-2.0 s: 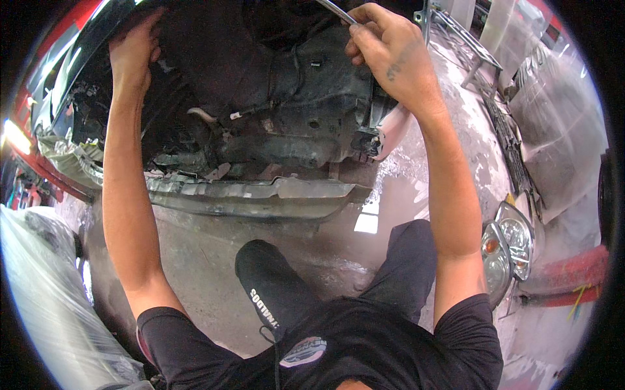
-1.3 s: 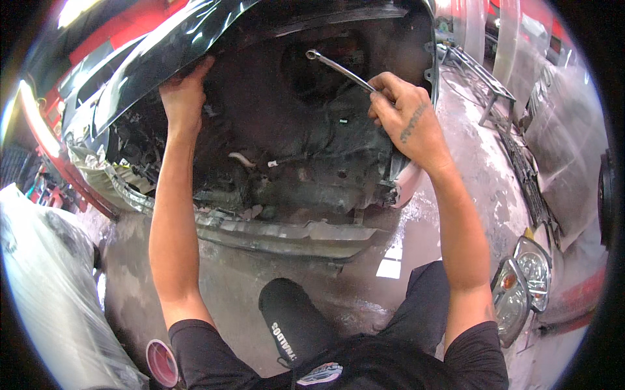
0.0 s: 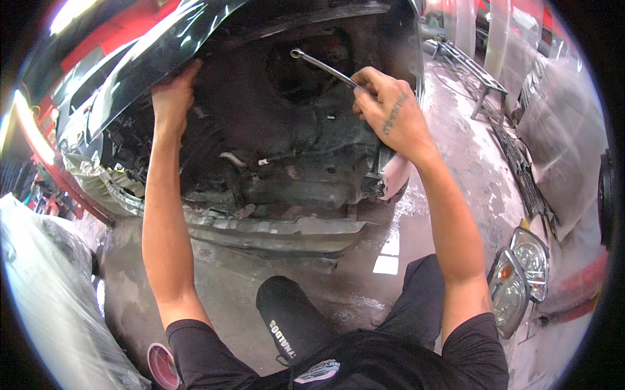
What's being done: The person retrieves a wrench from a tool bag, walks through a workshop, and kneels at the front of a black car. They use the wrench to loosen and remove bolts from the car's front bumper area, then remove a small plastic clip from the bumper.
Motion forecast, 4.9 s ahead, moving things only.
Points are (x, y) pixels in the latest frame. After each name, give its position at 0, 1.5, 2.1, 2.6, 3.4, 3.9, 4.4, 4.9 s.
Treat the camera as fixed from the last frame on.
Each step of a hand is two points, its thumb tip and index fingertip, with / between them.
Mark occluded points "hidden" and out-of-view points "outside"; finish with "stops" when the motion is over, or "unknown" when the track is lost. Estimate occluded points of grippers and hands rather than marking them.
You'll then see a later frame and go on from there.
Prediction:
silver ring wrench: (336, 73) (331, 70) (331, 72) (330, 72) (337, 57) (335, 55) (284, 119) (279, 123)
left hand: (197, 64)/(189, 62) (195, 61)/(191, 63) (197, 55)/(184, 50) (195, 54)/(186, 56) (175, 87)/(188, 83) (230, 145)/(237, 141) (255, 156)/(252, 162) (258, 176)/(250, 176)
right hand: (360, 88)/(358, 83) (358, 83)/(357, 79) (359, 85)/(356, 80) (358, 84)/(356, 81) (359, 77)/(355, 71) (356, 71)/(343, 53) (305, 122)/(301, 118) (302, 127)/(297, 124)

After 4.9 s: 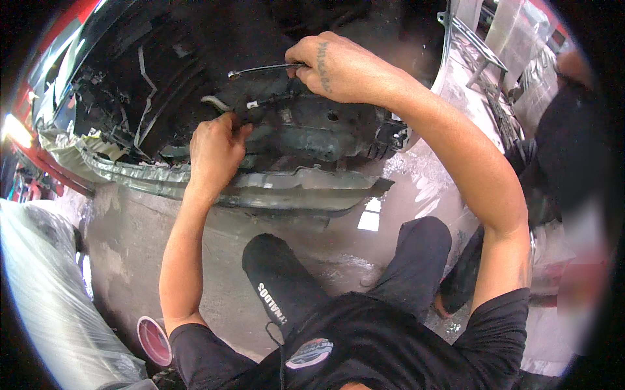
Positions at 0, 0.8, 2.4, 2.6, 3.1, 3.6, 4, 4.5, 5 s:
silver ring wrench: (275, 66) (262, 63) hidden (250, 55) (271, 57) stops

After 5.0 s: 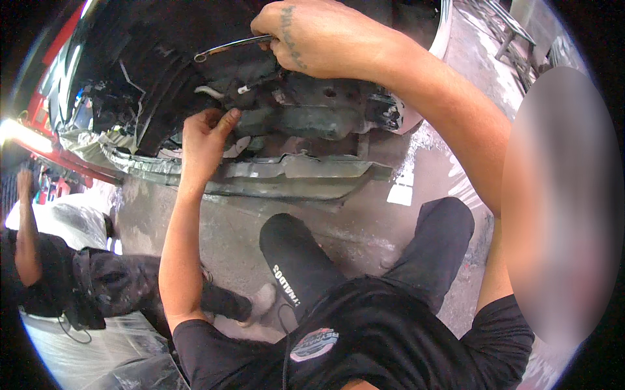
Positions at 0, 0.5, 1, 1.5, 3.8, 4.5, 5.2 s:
silver ring wrench: (246, 41) (249, 40) (247, 41) (247, 41) hidden (270, 32) (266, 31)
black wiring connector with white tip: (259, 84) (259, 84) (259, 84) (259, 84) (259, 84) (272, 68) (278, 58)
left hand: (237, 110)/(230, 124) (239, 111)/(239, 132) (241, 115)/(232, 124) (237, 112)/(226, 123) (306, 254)/(314, 249) (275, 78)/(266, 59) (274, 70)/(275, 65)
right hand: (283, 40)/(283, 40) (286, 37)/(288, 40) (283, 37)/(287, 39) (283, 36)/(287, 40) (271, 32)/(281, 31) (299, 37)/(287, 35) (285, 43)/(286, 32)

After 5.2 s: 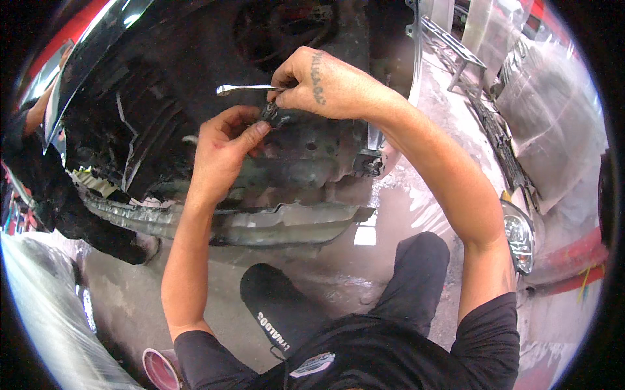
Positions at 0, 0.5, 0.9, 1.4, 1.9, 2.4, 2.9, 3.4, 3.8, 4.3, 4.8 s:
silver ring wrench: (262, 87) (266, 96) (268, 103) (264, 108) (264, 108) (271, 114) (258, 100) (262, 80) (269, 68) stops
black wiring connector with white tip: (270, 114) (266, 114) (268, 119) (264, 122) (265, 125) (265, 125) (262, 120) (268, 109) (274, 102) (269, 99) (267, 101)
left hand: (268, 125)/(266, 120) (266, 123)/(261, 110) (269, 126)/(267, 112) (263, 132)/(262, 116) (268, 134)/(264, 118) (267, 136)/(260, 126) (262, 132)/(263, 122) (271, 123)/(272, 109) (275, 118)/(272, 108) (266, 109)/(271, 109) (256, 104)/(277, 109)
right hand: (280, 101)/(278, 89) (284, 107)/(282, 95) (286, 112)/(288, 104) (285, 119)/(284, 112) (288, 125)/(292, 113) (288, 123)/(289, 113) (276, 112)/(277, 108) (285, 93)/(279, 95) (289, 84)/(281, 87) (289, 84)/(278, 87) (286, 84)/(276, 84)

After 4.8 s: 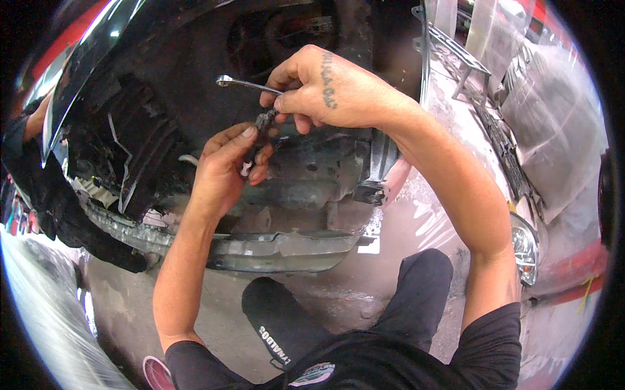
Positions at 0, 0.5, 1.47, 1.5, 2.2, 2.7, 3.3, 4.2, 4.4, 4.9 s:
silver ring wrench: (265, 89) (270, 80) (264, 96) (264, 97) (266, 103) (266, 106) (264, 103) (267, 109) stops
left hand: (251, 126)/(275, 130) (257, 144)/(262, 119) (261, 144)/(262, 131) (261, 143)/(261, 130) (255, 140)/(255, 127) (256, 136)/(261, 119) (258, 136)/(264, 122) (264, 142)/(259, 129) stops
right hand: (283, 106)/(273, 104) (289, 97)/(280, 97) (281, 109)/(271, 104) (281, 110)/(271, 105) (278, 117)/(275, 109) (283, 119)/(279, 110) (280, 114)/(276, 105) (279, 119)/(275, 111) (279, 122)/(276, 113) (280, 122)/(279, 119)

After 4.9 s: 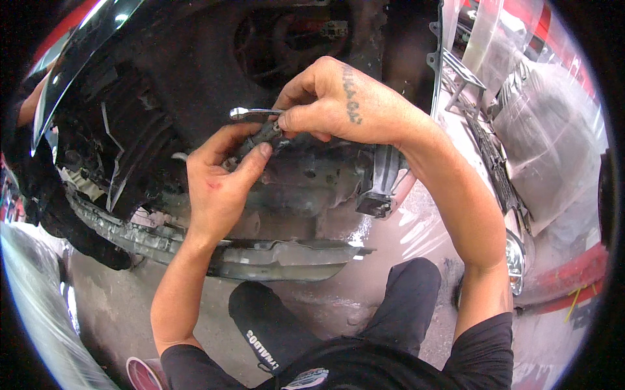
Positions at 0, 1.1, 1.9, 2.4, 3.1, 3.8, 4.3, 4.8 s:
silver ring wrench: (274, 112) (283, 104) (282, 117) (282, 117) (285, 126) (279, 120) (277, 110) (287, 98)
right hand: (288, 127)/(285, 122) (300, 117)/(286, 116) (287, 134)/(293, 126) (289, 133)/(299, 139) (292, 142)/(304, 133) (286, 134)/(287, 128) (285, 130)/(288, 124) (281, 129)/(286, 125)

